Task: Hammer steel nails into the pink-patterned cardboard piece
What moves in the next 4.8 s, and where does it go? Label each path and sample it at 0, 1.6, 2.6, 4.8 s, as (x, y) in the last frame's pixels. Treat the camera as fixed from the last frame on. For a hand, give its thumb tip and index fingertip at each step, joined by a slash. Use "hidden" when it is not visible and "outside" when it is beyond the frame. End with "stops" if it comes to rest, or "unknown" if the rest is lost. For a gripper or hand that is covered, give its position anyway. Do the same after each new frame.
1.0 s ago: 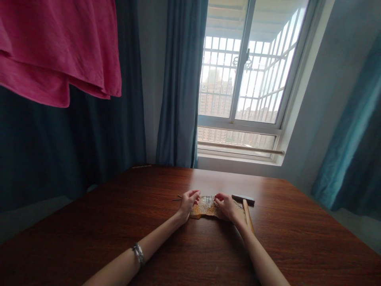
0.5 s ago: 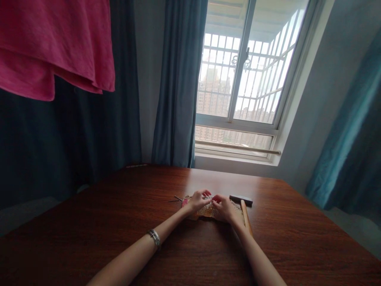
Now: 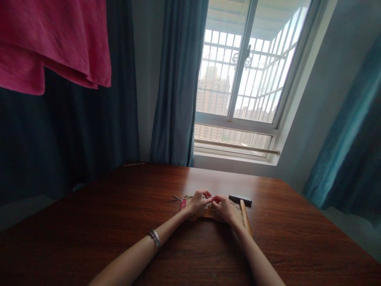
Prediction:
wooden-handled hammer: (244, 213) (245, 209) (230, 205) (229, 206)
right hand: (213, 201)/(211, 203) (243, 207)/(244, 212) (232, 209)/(226, 209) (231, 209)/(224, 210)

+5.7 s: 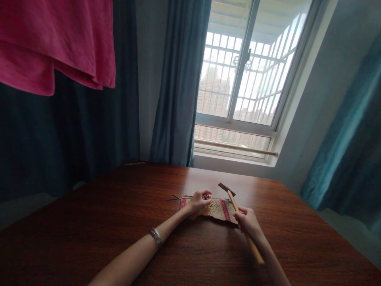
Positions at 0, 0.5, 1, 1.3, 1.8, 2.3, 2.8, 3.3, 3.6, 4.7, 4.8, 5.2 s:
steel nail: (176, 199) (176, 199) (176, 199) (176, 199) (176, 199) (175, 197) (188, 194) (212, 210) (213, 214) (213, 198) stops
left hand: (210, 200)/(212, 195) (203, 182)/(208, 184) (189, 166)/(193, 172) (186, 177)/(187, 182) (171, 202)/(173, 202) (170, 199)/(170, 201) (186, 196)/(186, 197) (212, 212)/(211, 214) (215, 216)/(214, 218) (204, 185)/(209, 189) (206, 186)/(210, 190) (210, 190)/(212, 192)
right hand: (235, 213)/(232, 213) (238, 216)/(235, 212) (239, 218)/(235, 216) (239, 217)/(239, 217) (239, 218)/(241, 218) (239, 214)/(244, 212) (230, 210)/(226, 207) (216, 214)/(212, 212) (215, 215)/(211, 215) (215, 197)/(212, 199) stops

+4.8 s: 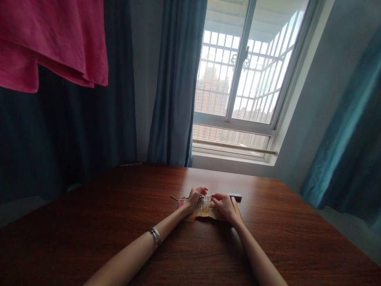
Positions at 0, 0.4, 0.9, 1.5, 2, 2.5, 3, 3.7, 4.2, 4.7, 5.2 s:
wooden-handled hammer: (238, 211) (238, 211) (238, 211) (238, 211) (238, 211) (238, 211) (233, 204) (228, 206) stops
left hand: (204, 187)/(208, 191) (208, 190)/(210, 193) (211, 198)/(212, 197) stops
right hand: (213, 197)/(210, 198) (213, 199)/(210, 200) (212, 200)/(210, 201) (213, 201)/(210, 201) (241, 207)/(243, 206) (238, 214)/(240, 218) (232, 202)/(230, 207) (229, 206)/(229, 215) stops

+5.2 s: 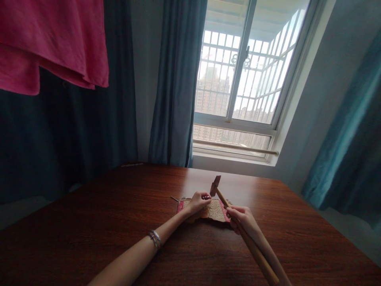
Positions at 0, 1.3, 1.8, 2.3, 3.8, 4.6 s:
wooden-handled hammer: (228, 208) (229, 209) (228, 210) (229, 209) (240, 213) (237, 215)
left hand: (211, 200)/(212, 199) (211, 200)/(212, 200) (211, 200)/(212, 200) (212, 200)/(212, 201) (179, 189)/(179, 189) (181, 201)/(176, 197)
right hand: (228, 207)/(229, 217) (227, 211)/(228, 216) (227, 214)/(224, 215) (227, 213)/(224, 214) (239, 220)/(236, 213) (237, 223)/(236, 215)

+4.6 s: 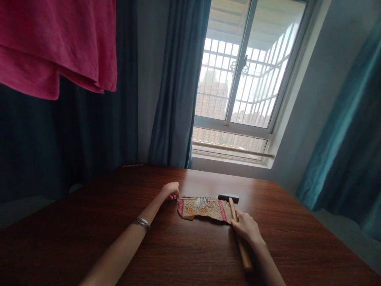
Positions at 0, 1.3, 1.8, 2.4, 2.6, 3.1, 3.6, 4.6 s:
steel nail: (177, 198) (223, 204) (224, 204) (216, 200) (214, 198) stops
left hand: (182, 200)/(177, 196) (224, 204)/(223, 208) (225, 205)/(225, 208) (204, 184)/(206, 187) (200, 181)/(203, 185) (201, 186)/(203, 190) (211, 196)/(211, 194) (212, 199)/(212, 200)
right hand: (235, 220)/(233, 213) (227, 206)/(224, 202) (226, 207)/(223, 203) (218, 198)/(217, 200) (216, 197)/(214, 198) (216, 200)/(213, 201) (215, 201)/(212, 203) (235, 208)/(237, 207)

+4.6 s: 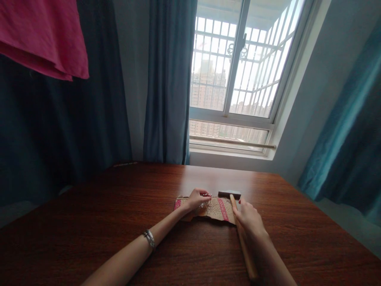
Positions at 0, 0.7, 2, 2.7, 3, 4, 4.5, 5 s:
wooden-handled hammer: (236, 211) (236, 203) (228, 207) (229, 206) (229, 206) (236, 206) (245, 208) (246, 210)
left hand: (211, 198)/(211, 198) (210, 199)/(211, 199) (210, 200)/(211, 200) (210, 200)/(211, 200) (211, 200)/(211, 200) (211, 200)/(212, 197) (197, 194)/(198, 190) (196, 210)/(198, 197)
right hand: (236, 206)/(239, 205) (235, 203)/(234, 205) (234, 211)/(234, 219) (234, 210)/(235, 219) (233, 210)/(234, 218) (236, 210)/(231, 209) (245, 213)/(243, 205) (248, 215)/(245, 210)

